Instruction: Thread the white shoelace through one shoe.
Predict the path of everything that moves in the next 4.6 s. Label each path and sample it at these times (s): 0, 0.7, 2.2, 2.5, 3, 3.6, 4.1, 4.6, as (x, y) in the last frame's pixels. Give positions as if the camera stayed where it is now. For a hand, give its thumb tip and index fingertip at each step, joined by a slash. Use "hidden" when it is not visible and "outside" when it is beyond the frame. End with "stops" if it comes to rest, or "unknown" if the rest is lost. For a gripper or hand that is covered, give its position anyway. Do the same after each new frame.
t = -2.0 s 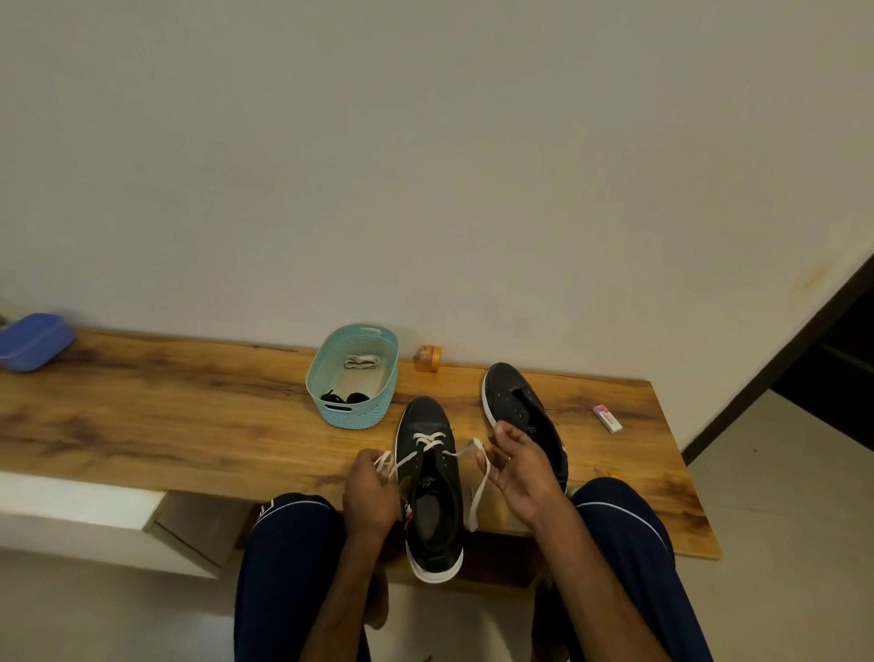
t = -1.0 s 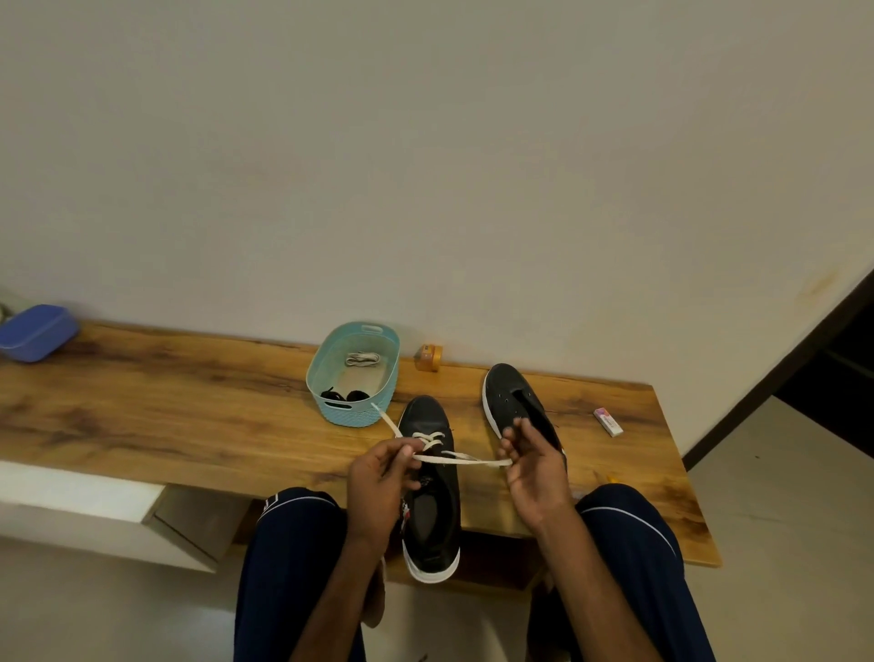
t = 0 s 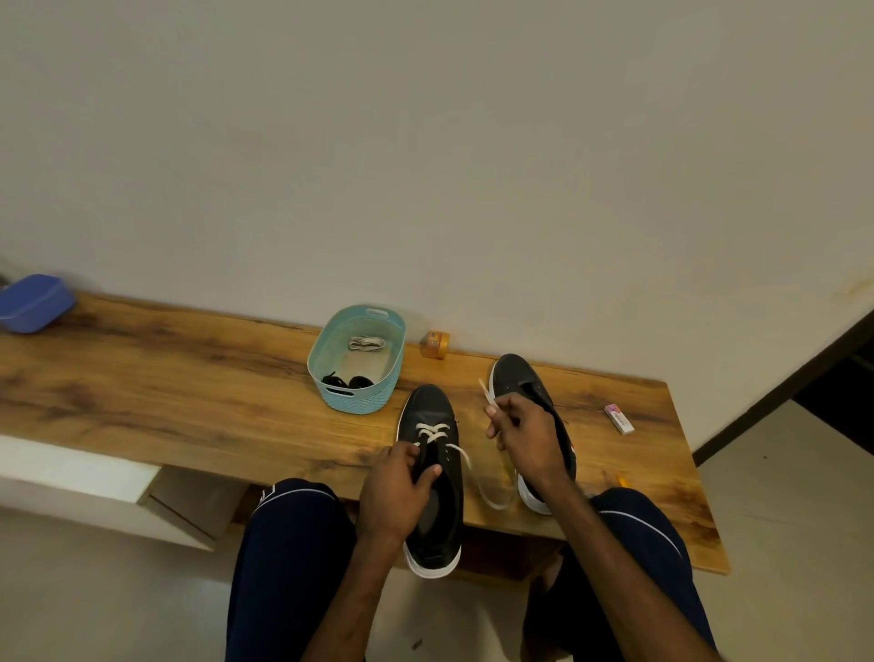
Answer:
black sneaker with white sole: (433, 478) (436, 474) (429, 474) (432, 480) (428, 480) (444, 453) (444, 446) (444, 443)
white shoelace: (436, 435) (433, 432) (437, 435) (434, 440) (428, 441) (446, 414) (447, 409) (448, 403)
left hand: (434, 463)/(418, 448) (406, 451)/(414, 446) (370, 423)/(382, 432) (398, 440)/(408, 444) (358, 428)/(375, 446) (407, 431)/(411, 456) (416, 435)/(413, 439) (406, 363)/(402, 353)
right hand: (491, 408)/(486, 409) (433, 440)/(430, 437) (418, 480)/(457, 432) (430, 485)/(479, 443) (447, 472)/(475, 443) (466, 443)/(491, 416) (460, 435)/(478, 413) (459, 430)/(480, 402)

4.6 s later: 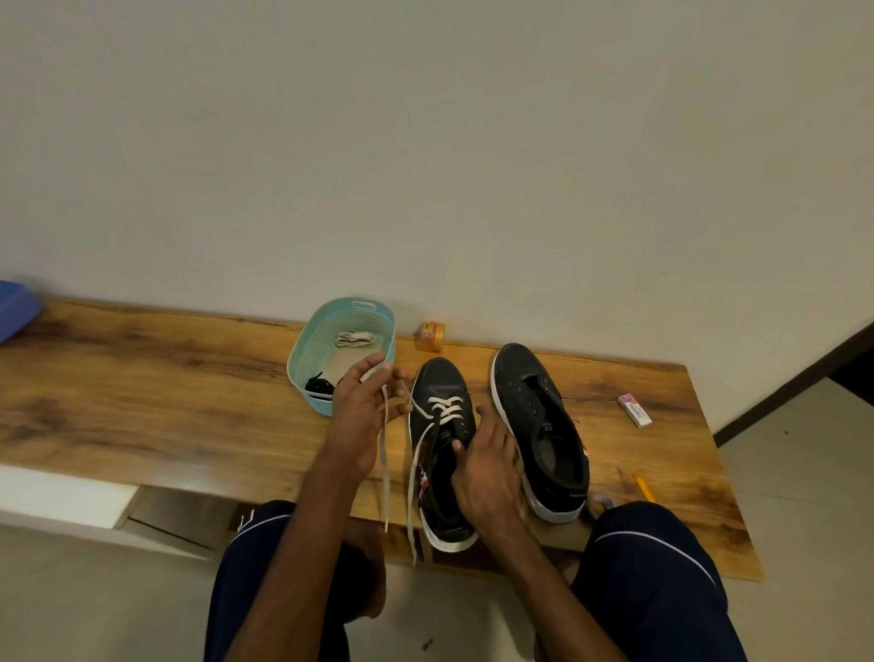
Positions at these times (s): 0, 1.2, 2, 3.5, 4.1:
black sneaker with white sole: (441, 453) (442, 454) (444, 453) (448, 463) (445, 480)
white shoelace: (442, 411) (439, 410) (444, 409) (449, 426) (445, 441)
left hand: (392, 369)/(387, 357) (379, 383)/(378, 380) (433, 406)/(431, 406) (446, 453)/(381, 437) (434, 468)/(404, 473)
right hand: (457, 438)/(480, 405) (459, 416)/(450, 411) (452, 432)/(461, 420) (568, 398)/(561, 399) (515, 443)/(513, 445)

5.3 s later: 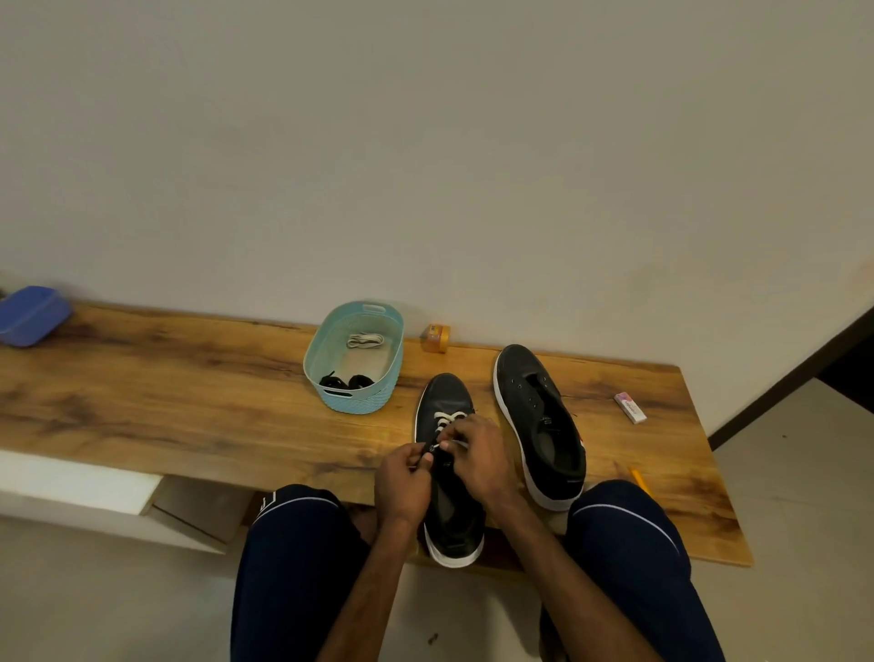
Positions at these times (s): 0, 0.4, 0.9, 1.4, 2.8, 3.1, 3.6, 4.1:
left hand: (426, 457)/(428, 445) (424, 447)/(430, 449) (310, 406)/(315, 408) (422, 450)/(423, 445) (388, 412)/(391, 392) (392, 431)/(384, 428) (457, 464)/(467, 467) (452, 454)/(450, 452)
right hand: (443, 444)/(439, 441) (438, 449)/(438, 435) (441, 462)/(449, 437) (449, 467)/(477, 423) (465, 455)/(454, 455) (502, 450)/(487, 444) (464, 465)/(469, 461) (466, 458)/(470, 448)

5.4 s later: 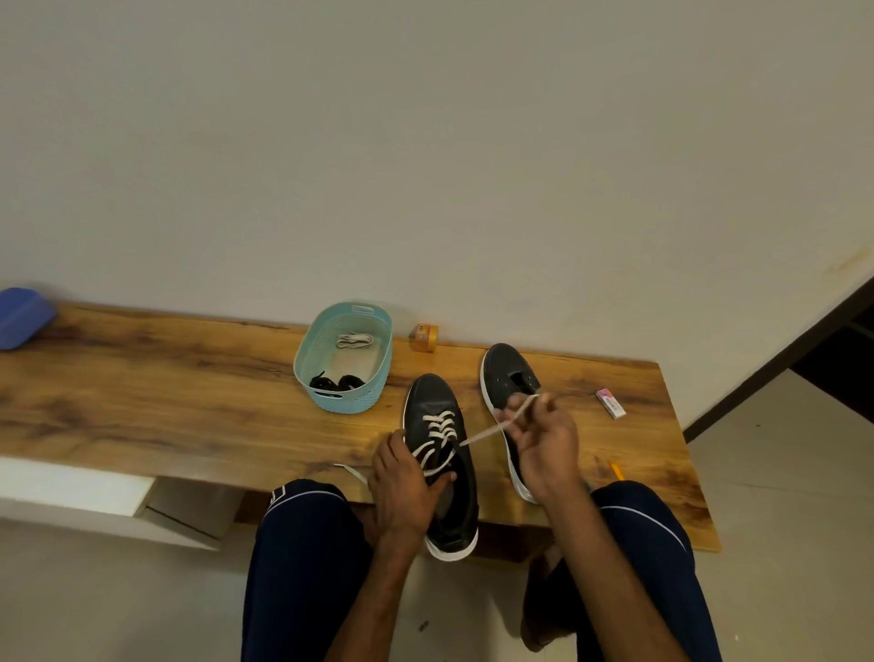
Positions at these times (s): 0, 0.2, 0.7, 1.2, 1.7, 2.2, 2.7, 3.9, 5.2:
white shoelace: (440, 431) (440, 433) (440, 436) (437, 466) (442, 477) (439, 471) (442, 454) (436, 427) (440, 436)
left hand: (454, 472)/(405, 436) (452, 470)/(411, 448) (437, 466)/(411, 477) (393, 388)/(408, 416) (416, 391)/(407, 358) (431, 381)/(423, 373) (448, 401)/(433, 408) (334, 409)/(349, 405) (409, 446)/(410, 445)
right hand: (539, 401)/(530, 401) (498, 442)/(493, 437) (544, 427)/(537, 430) (538, 367)/(530, 379) (450, 345)/(448, 343) (442, 361)/(443, 366) (451, 381)/(447, 387) (511, 397)/(504, 392) (472, 455)/(472, 458)

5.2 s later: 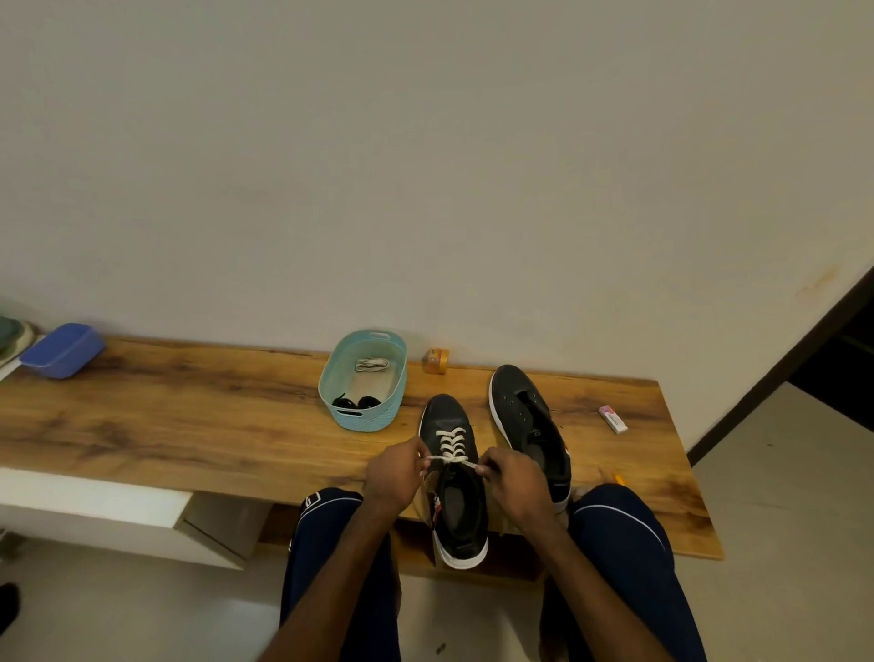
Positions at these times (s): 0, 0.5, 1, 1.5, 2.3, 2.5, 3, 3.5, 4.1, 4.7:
left hand: (424, 457)/(425, 456) (437, 421)/(449, 438) (445, 429)/(450, 428) (457, 442)/(449, 430) (463, 454)/(449, 448) (458, 451)/(450, 445) (450, 443)/(447, 439) (451, 441)/(444, 445) (420, 431)/(414, 437) (446, 478)/(427, 467)
right hand: (482, 465)/(482, 468) (481, 434)/(467, 438) (477, 431)/(466, 428) (469, 441)/(467, 428) (468, 436)/(465, 438) (465, 439)/(464, 438) (456, 447)/(461, 450) (463, 457)/(454, 443) (494, 477)/(494, 474) (482, 455)/(489, 462)

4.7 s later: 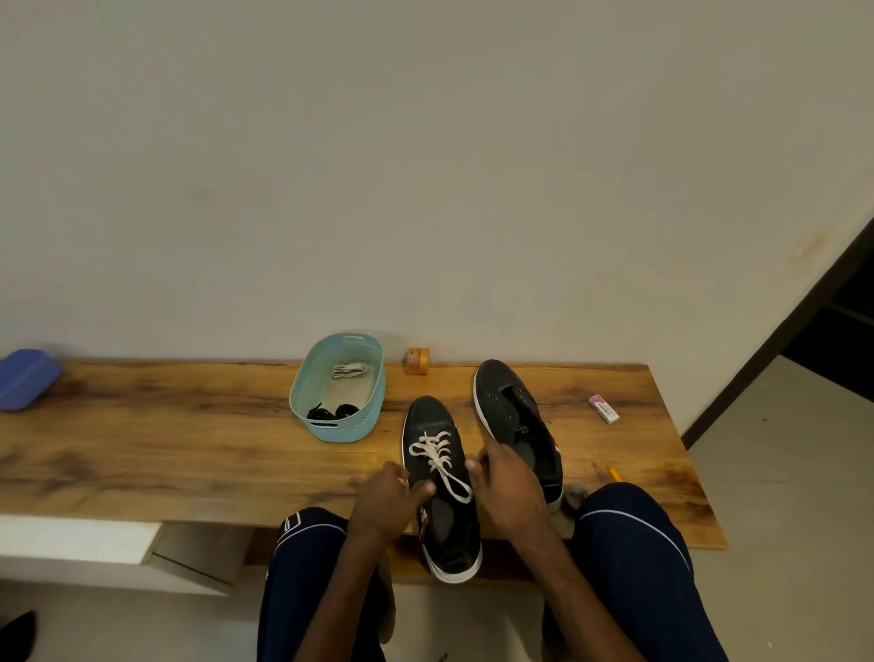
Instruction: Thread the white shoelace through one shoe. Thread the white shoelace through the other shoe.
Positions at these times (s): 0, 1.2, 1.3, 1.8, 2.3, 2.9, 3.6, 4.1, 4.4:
black sneaker with white sole: (441, 487) (426, 458) (428, 454) (427, 458) (427, 458) (429, 474) (404, 466) stops
black sneaker with white sole: (519, 430) (519, 430) (519, 430) (512, 440) (512, 438) (512, 439) (502, 418) stops
white shoelace: (436, 455) (423, 429) (423, 426) (426, 434) (426, 434) (446, 422) (339, 426) stops
white shoelace: (350, 371) (350, 371) (350, 371) (350, 371) (350, 371) (350, 371) (350, 371) (341, 374) (377, 348)
left hand: (430, 488)/(409, 477) (436, 476)/(410, 432) (446, 471)/(422, 427) (503, 489)/(499, 441) (510, 492)/(500, 434) (454, 438)/(439, 394) (337, 406)/(326, 377) (338, 402)/(319, 368) (354, 393)/(337, 359)
right hand: (465, 460)/(474, 467) (452, 494)/(454, 468) (477, 477)/(482, 447) (523, 515)/(512, 481) (525, 519)/(509, 482) (496, 486)/(488, 462) (345, 380)/(345, 370) (339, 383)/(349, 381) (371, 357)/(368, 355)

